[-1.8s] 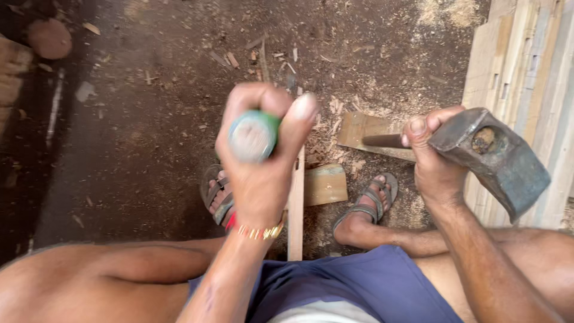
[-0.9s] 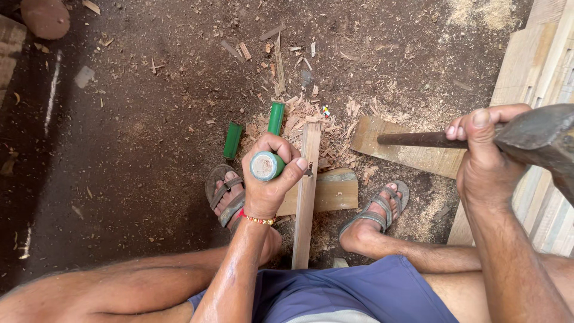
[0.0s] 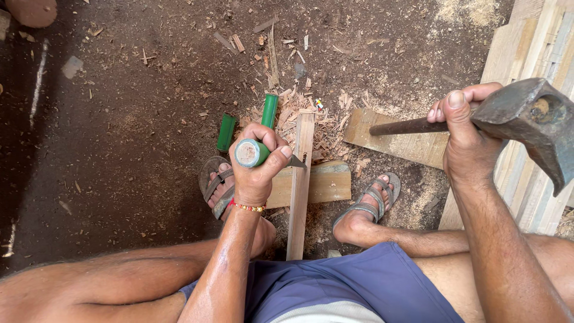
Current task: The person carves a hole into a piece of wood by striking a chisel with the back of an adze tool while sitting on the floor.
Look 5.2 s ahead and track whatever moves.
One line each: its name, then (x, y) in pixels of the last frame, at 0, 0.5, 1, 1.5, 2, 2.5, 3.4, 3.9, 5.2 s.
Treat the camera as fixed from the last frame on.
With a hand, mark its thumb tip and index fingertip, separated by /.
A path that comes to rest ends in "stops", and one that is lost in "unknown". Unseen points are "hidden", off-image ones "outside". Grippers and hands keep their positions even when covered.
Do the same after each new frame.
green-handled narrow chisel: (262, 154) (260, 155) (256, 153) (254, 150) (268, 172) (262, 170) (253, 168) hidden hidden
adze with steel head and wooden handle: (498, 120) (493, 122) (489, 123) (475, 129) (398, 143) (322, 190) (291, 173) (336, 189) (411, 250)
left hand: (288, 150)/(272, 150) (287, 151)/(272, 148) (281, 150)/(267, 148) (264, 144)/(251, 138) (299, 171)/(287, 162) (290, 168)/(273, 138) (288, 168)/(273, 143) (297, 173)/(273, 145) (324, 184)/(322, 163)
right hand: (453, 99)/(461, 103) (444, 101)/(454, 105) (440, 99)/(449, 106) (411, 110)/(420, 107) (332, 193)/(346, 162) (305, 202)/(306, 184) (281, 172)/(278, 154) (301, 198)/(302, 195) (359, 241)/(368, 213)

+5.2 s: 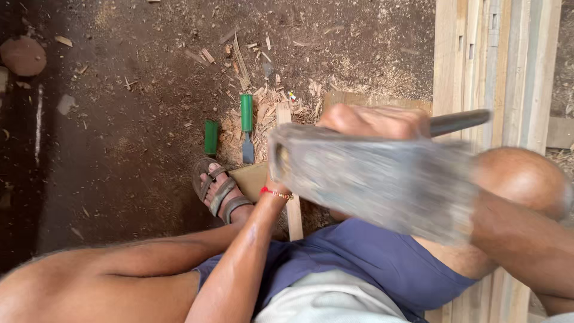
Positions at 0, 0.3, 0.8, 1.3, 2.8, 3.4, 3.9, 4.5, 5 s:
green-handled narrow chisel: hidden hidden (269, 116) (256, 126) hidden hidden (258, 113) (279, 163) (298, 154)
adze with steel head and wooden handle: (377, 166) (360, 148) (418, 123) (412, 98) (344, 154) (340, 130) (405, 108) (409, 84) (407, 75)
left hand: (313, 159)/(307, 142) (313, 154)/(302, 131) (303, 105)/(282, 105) (284, 117)/(267, 119) (309, 136)/(298, 128) (307, 133)/(298, 123) (282, 117)/(267, 102) (299, 172)/(293, 157) (319, 176)/(315, 160)
right hand: (338, 176)/(335, 143) (335, 188)/(335, 143) (362, 117)/(374, 111) (364, 101)/(372, 96) (304, 145)/(316, 145) (314, 126)/(318, 116) (359, 107)/(371, 103) (352, 87)/(365, 85) (356, 82)/(365, 77)

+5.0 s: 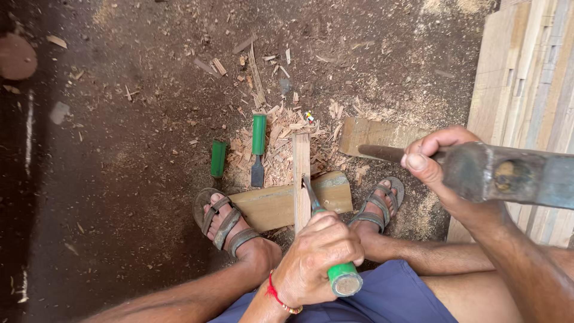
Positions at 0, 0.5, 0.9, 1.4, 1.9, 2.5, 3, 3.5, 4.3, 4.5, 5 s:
green-handled narrow chisel: (331, 242) (327, 236) (326, 235) (330, 234) (327, 231) (329, 232) (330, 214) (324, 206) (323, 206) (328, 197) (329, 194)
adze with steel head and wooden handle: (484, 172) (473, 168) (476, 167) (477, 177) (486, 255) (418, 276) (485, 289) (463, 262) (436, 272) (537, 283) outside
left hand: (354, 275)/(352, 260) (356, 274)/(351, 251) (354, 270)/(349, 251) (356, 266)/(350, 247) (353, 262)/(345, 241) (358, 250)/(347, 234) (333, 236)/(350, 222) (329, 230)/(342, 219) (338, 228)/(348, 210) (333, 219)/(340, 206) (335, 216)/(340, 203)
right hand: (413, 159)/(424, 153) (413, 157)/(426, 153) (416, 155)/(429, 153) (403, 166)/(412, 161) (415, 230)/(441, 227) (405, 265)/(405, 250) (443, 283)/(469, 268) (403, 248)/(413, 220) (393, 255)/(398, 233) (459, 264)/(482, 266) (497, 257)/(506, 255)

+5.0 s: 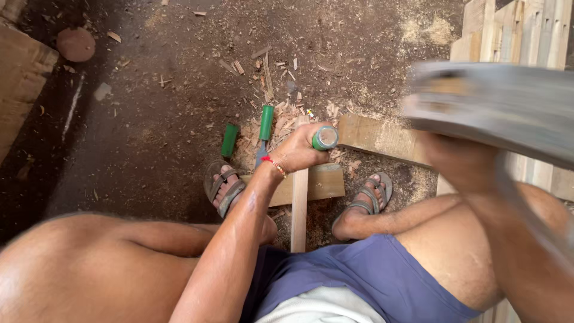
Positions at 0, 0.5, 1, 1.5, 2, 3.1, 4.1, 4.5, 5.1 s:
green-handled narrow chisel: (322, 139) (322, 141) (324, 142) (317, 168) (300, 122) (324, 148) (327, 143) (317, 139) (325, 143)
adze with steel head and wooden handle: (489, 112) (495, 108) (491, 128) (425, 147) (511, 108) (446, 159) (423, 140) (453, 131) (423, 133)
left hand: (326, 159)/(330, 146) (325, 158)/(328, 146) (323, 158)/(328, 145) (340, 180)/(335, 163) (325, 135)/(317, 119) (345, 165)/(338, 146) (347, 159)/(340, 144) (335, 154)/(327, 139) (347, 155)/(341, 141)
right hand: (421, 110)/(428, 113) (411, 113)/(411, 104) (384, 124)/(387, 115) (371, 137)/(378, 124) (495, 86)/(503, 97) (485, 149)/(500, 163) (451, 122)/(463, 142) (425, 132)/(438, 125) (392, 168)/(392, 154)

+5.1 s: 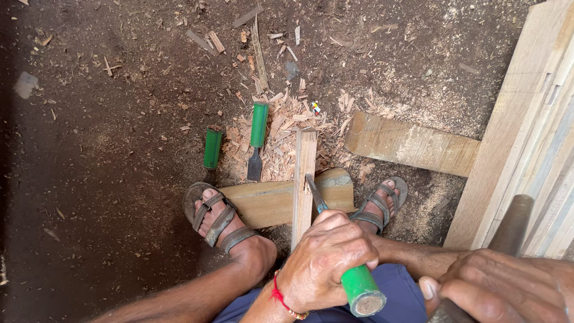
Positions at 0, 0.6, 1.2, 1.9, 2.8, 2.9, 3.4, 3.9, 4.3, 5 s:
green-handled narrow chisel: (342, 251) (344, 251) (343, 250) (341, 260) (345, 234) (341, 231) (339, 225) (341, 218) (340, 215) (326, 190)
adze with steel head and wooden handle: (493, 260) (486, 272) (445, 300) outside outside outside outside outside outside outside
left hand: (372, 284)/(366, 265) (377, 283)/(372, 265) (372, 288)/(366, 265) (361, 278)/(367, 260) (339, 251)/(353, 247) (339, 250)/(351, 245) (340, 242)/(350, 239) (337, 235)/(351, 227) (346, 237)/(367, 219) (344, 215)/(349, 196)
right hand: (430, 298)/(435, 276) (427, 301)/(427, 282) (428, 294)/(426, 268) (390, 303)/(411, 297) outside outside outside outside outside (381, 308)/(402, 299)

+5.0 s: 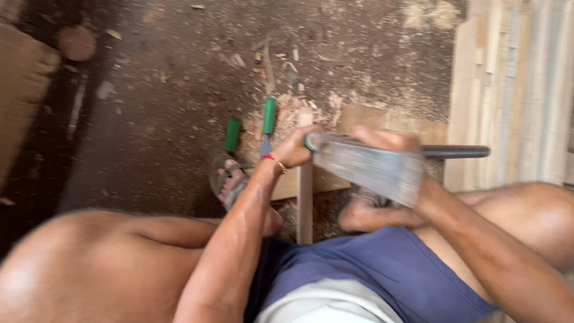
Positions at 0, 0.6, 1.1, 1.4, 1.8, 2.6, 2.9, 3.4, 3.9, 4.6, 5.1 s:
green-handled narrow chisel: (312, 142) (294, 112) (297, 117) (300, 118) (321, 151) (284, 123) (284, 125) (262, 124) (260, 127) (264, 126) (280, 134)
adze with steel head and wooden handle: (381, 164) (446, 110) (449, 100) (448, 101) (445, 103) (432, 108) (432, 107) (427, 110) (422, 110) (401, 105) (332, 109)
left hand: (328, 161)/(330, 146) (319, 123)/(311, 112) (316, 134)/(310, 122) (317, 134)/(314, 121) (327, 159)/(332, 145) (306, 133)/(297, 121) (302, 137)/(295, 122) (265, 132)/(250, 113) (260, 137)/(246, 119) (279, 139)/(268, 120) (300, 135)/(291, 108)
right hand: (345, 152)/(357, 143) (399, 95)/(415, 94) (401, 85)/(414, 87) (397, 85)/(411, 87) (392, 88)/(405, 90) (376, 102)/(385, 105) (375, 102)/(385, 102) (370, 105)/(378, 104) (364, 109)/(373, 107) (349, 108)/(348, 95) (326, 121)/(327, 129)

